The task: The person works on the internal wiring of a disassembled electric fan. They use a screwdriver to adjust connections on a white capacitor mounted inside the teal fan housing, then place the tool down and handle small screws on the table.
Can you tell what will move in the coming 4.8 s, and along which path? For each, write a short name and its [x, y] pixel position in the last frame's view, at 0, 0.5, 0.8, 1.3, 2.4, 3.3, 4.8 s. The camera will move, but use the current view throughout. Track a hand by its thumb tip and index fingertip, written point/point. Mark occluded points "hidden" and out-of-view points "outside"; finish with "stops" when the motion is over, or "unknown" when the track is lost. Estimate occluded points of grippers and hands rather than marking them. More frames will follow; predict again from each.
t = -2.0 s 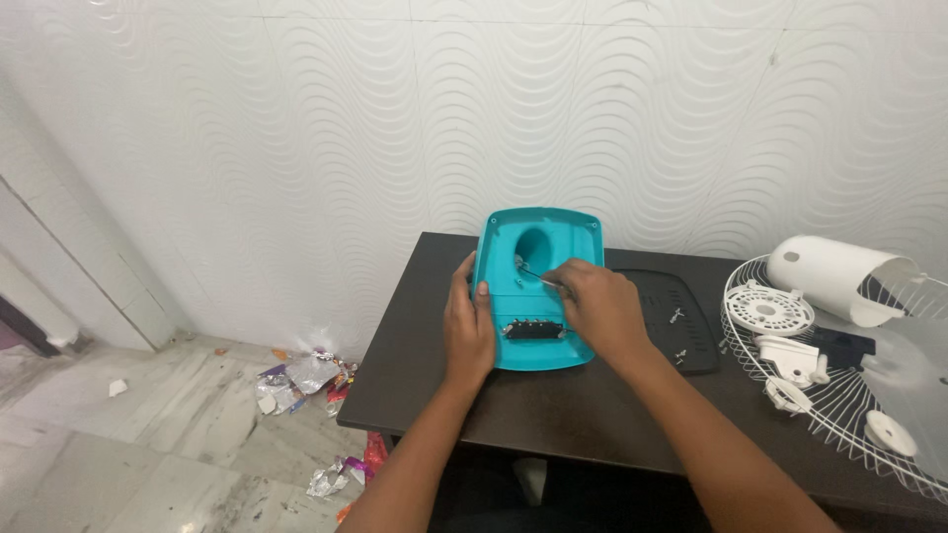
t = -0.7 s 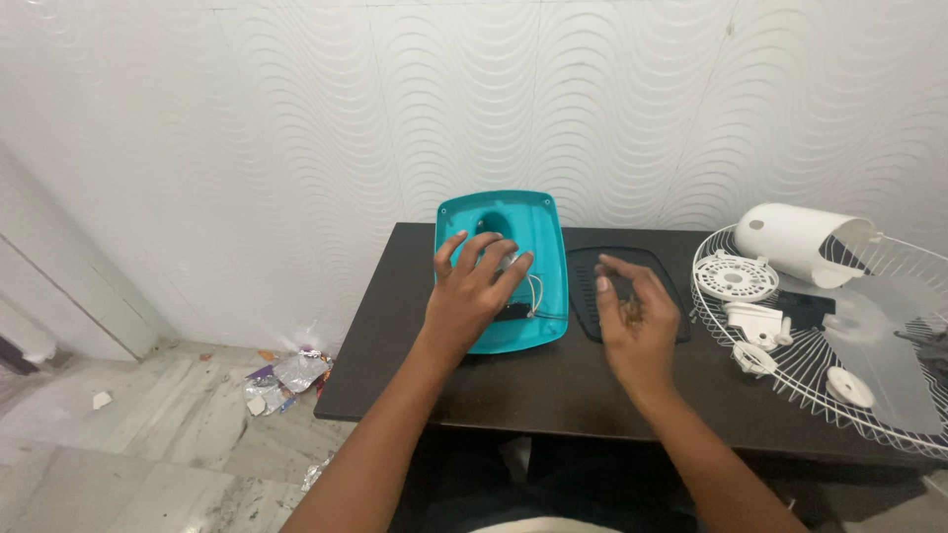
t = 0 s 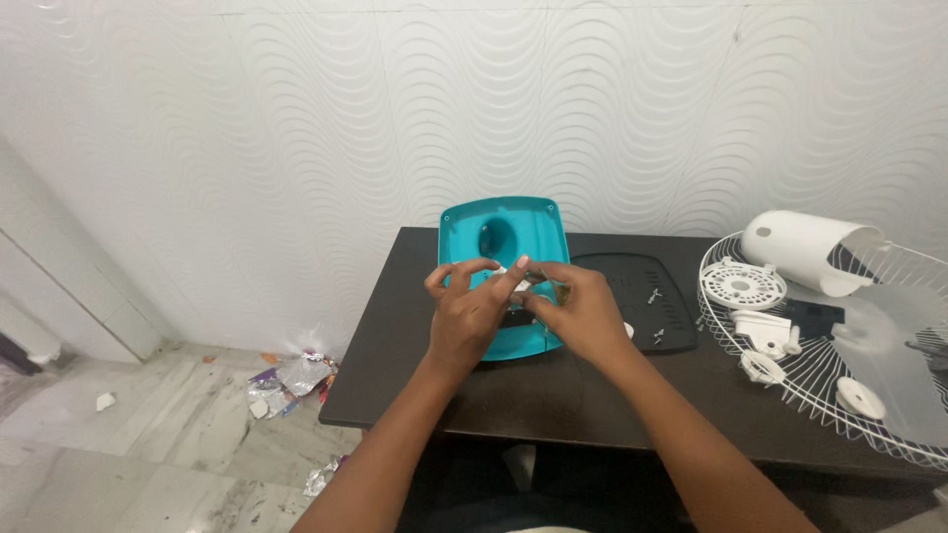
small screwdriver: [566, 290] [549, 287] [544, 290] [526, 308] stops
left hand: [516, 285]/[524, 255] [496, 291]/[454, 236] [493, 290]/[480, 260] [488, 283]/[484, 272] [485, 289]/[484, 268] [486, 284]/[476, 256] [491, 281]/[487, 272]
right hand: [519, 295]/[518, 266] [514, 284]/[518, 256] [516, 282]/[522, 259] [501, 298]/[521, 260] [492, 308]/[518, 271] stops

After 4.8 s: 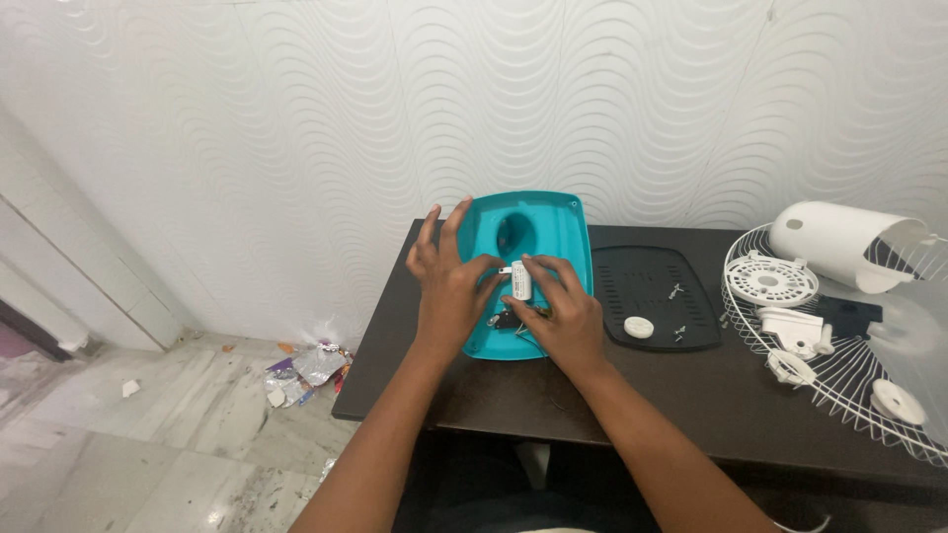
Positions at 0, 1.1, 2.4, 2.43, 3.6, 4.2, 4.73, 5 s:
small screwdriver: [541, 311] [693, 322] [696, 305] [695, 300] [530, 276] [510, 294] [503, 291] [500, 295]
small metal screw: [681, 329] [681, 329] [674, 305] [671, 298] [493, 274] hidden hidden hidden
right hand: [503, 302]/[526, 260] [704, 326]/[698, 317] [670, 311]/[672, 299] [669, 307]/[670, 295] [512, 277]/[510, 267] [508, 286]/[504, 276] [513, 284]/[505, 278] [517, 285]/[507, 282]

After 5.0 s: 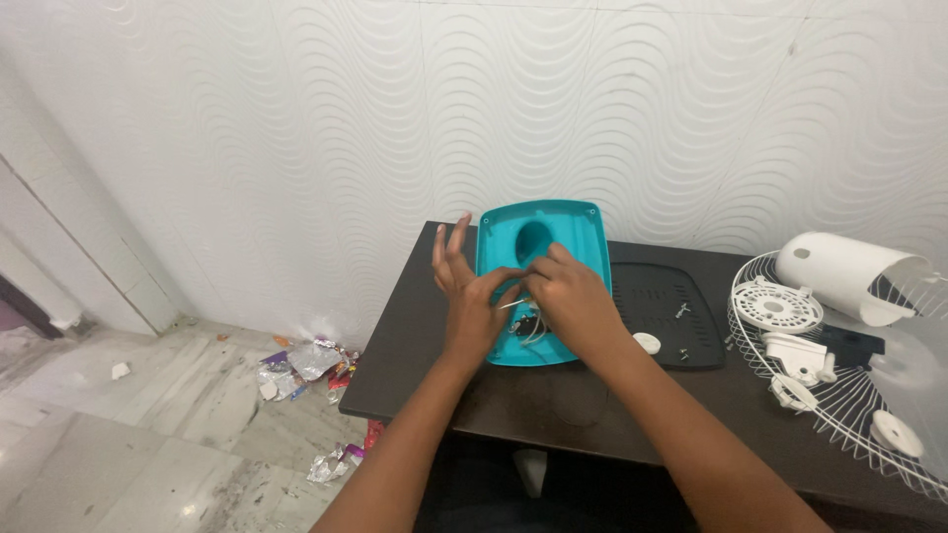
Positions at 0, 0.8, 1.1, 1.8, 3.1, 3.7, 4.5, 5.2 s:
white capacitor with wires: hidden [538, 301] [543, 308] [544, 296] [557, 291] stops
small screwdriver: [520, 301] [566, 298] [574, 323] [579, 330] [586, 321] [579, 326] [571, 330] [570, 329]
left hand: [521, 292]/[519, 284] [529, 289]/[528, 280] [539, 300]/[538, 292] [530, 296]/[527, 292] [535, 300]/[527, 283] [540, 300]/[527, 279] [536, 296]/[522, 292] [536, 293]/[527, 276]
right hand: [538, 292]/[528, 288] [534, 290]/[536, 282] [542, 304]/[546, 293] [544, 312]/[560, 272] [547, 308]/[561, 272] [544, 313]/[560, 288] stops

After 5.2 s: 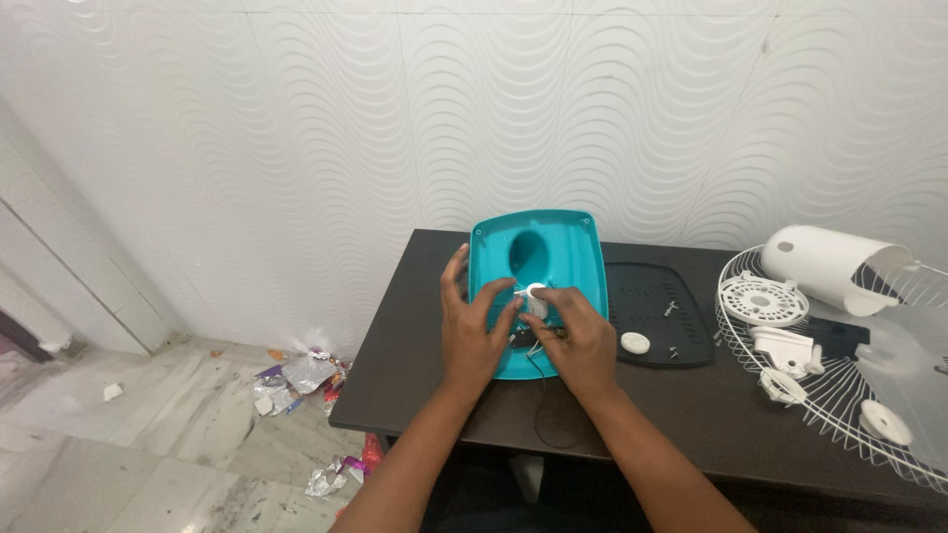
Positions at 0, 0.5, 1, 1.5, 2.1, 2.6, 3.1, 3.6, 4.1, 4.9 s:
white capacitor with wires: [536, 301] [535, 300] [534, 303] [532, 301] [545, 304] [554, 309] stops
small screwdriver: [555, 335] [556, 333] [553, 334] [552, 331] [560, 328] [557, 386] [549, 387] [557, 385] [551, 389] [558, 338]
left hand: [521, 300]/[510, 283] [514, 298]/[509, 292] [514, 299]/[509, 293] [512, 299]/[510, 293] [506, 296]/[507, 281] [501, 296]/[504, 281] [504, 296]/[505, 280] stops
right hand: [522, 317]/[537, 293] [521, 316]/[534, 280] [518, 318]/[533, 280] [520, 317]/[530, 281] [539, 322]/[557, 307] [535, 387]/[542, 370] [529, 391]/[534, 373] [534, 390]/[540, 373] [540, 388]/[537, 379] [555, 320]/[572, 303]

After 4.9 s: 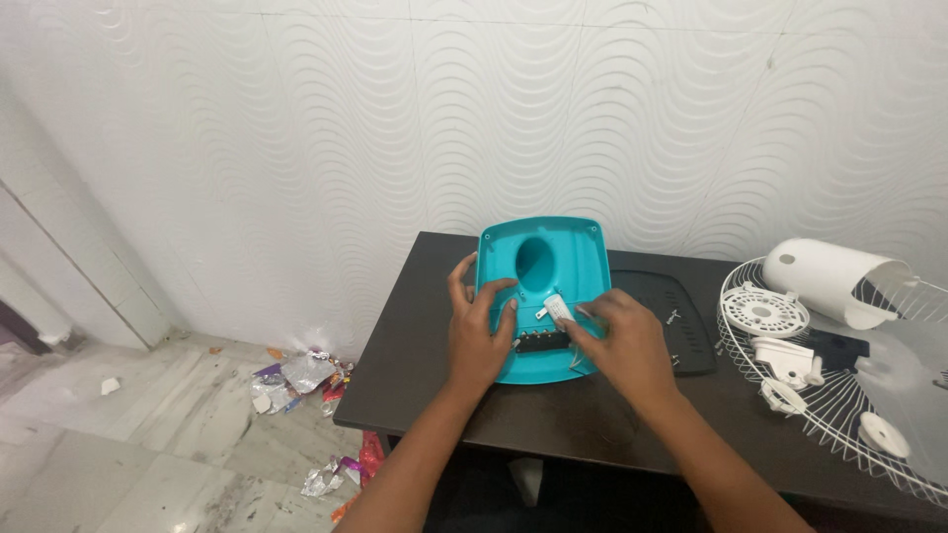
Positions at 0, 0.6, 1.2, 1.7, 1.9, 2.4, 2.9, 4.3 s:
white capacitor with wires: [558, 311] [544, 295] [543, 296] [537, 308] [541, 308] [531, 319] [546, 318] [542, 309]
small screwdriver: [563, 341] [570, 303] [567, 303] [582, 323] [577, 319] [570, 313] [562, 309] [565, 335]
left hand: [513, 303]/[512, 286] [514, 309]/[518, 293] [522, 305]/[517, 292] [519, 303]/[517, 295] [520, 304]/[518, 296] [523, 308]/[522, 298] [527, 310]/[524, 302] [521, 300]/[516, 296]
right hand: [561, 323]/[578, 306] [533, 310]/[564, 306] [527, 311]/[564, 315] [549, 304]/[555, 287] [545, 307]/[543, 292] [534, 308]/[529, 296] [536, 309]/[535, 301] [524, 328]/[528, 291]

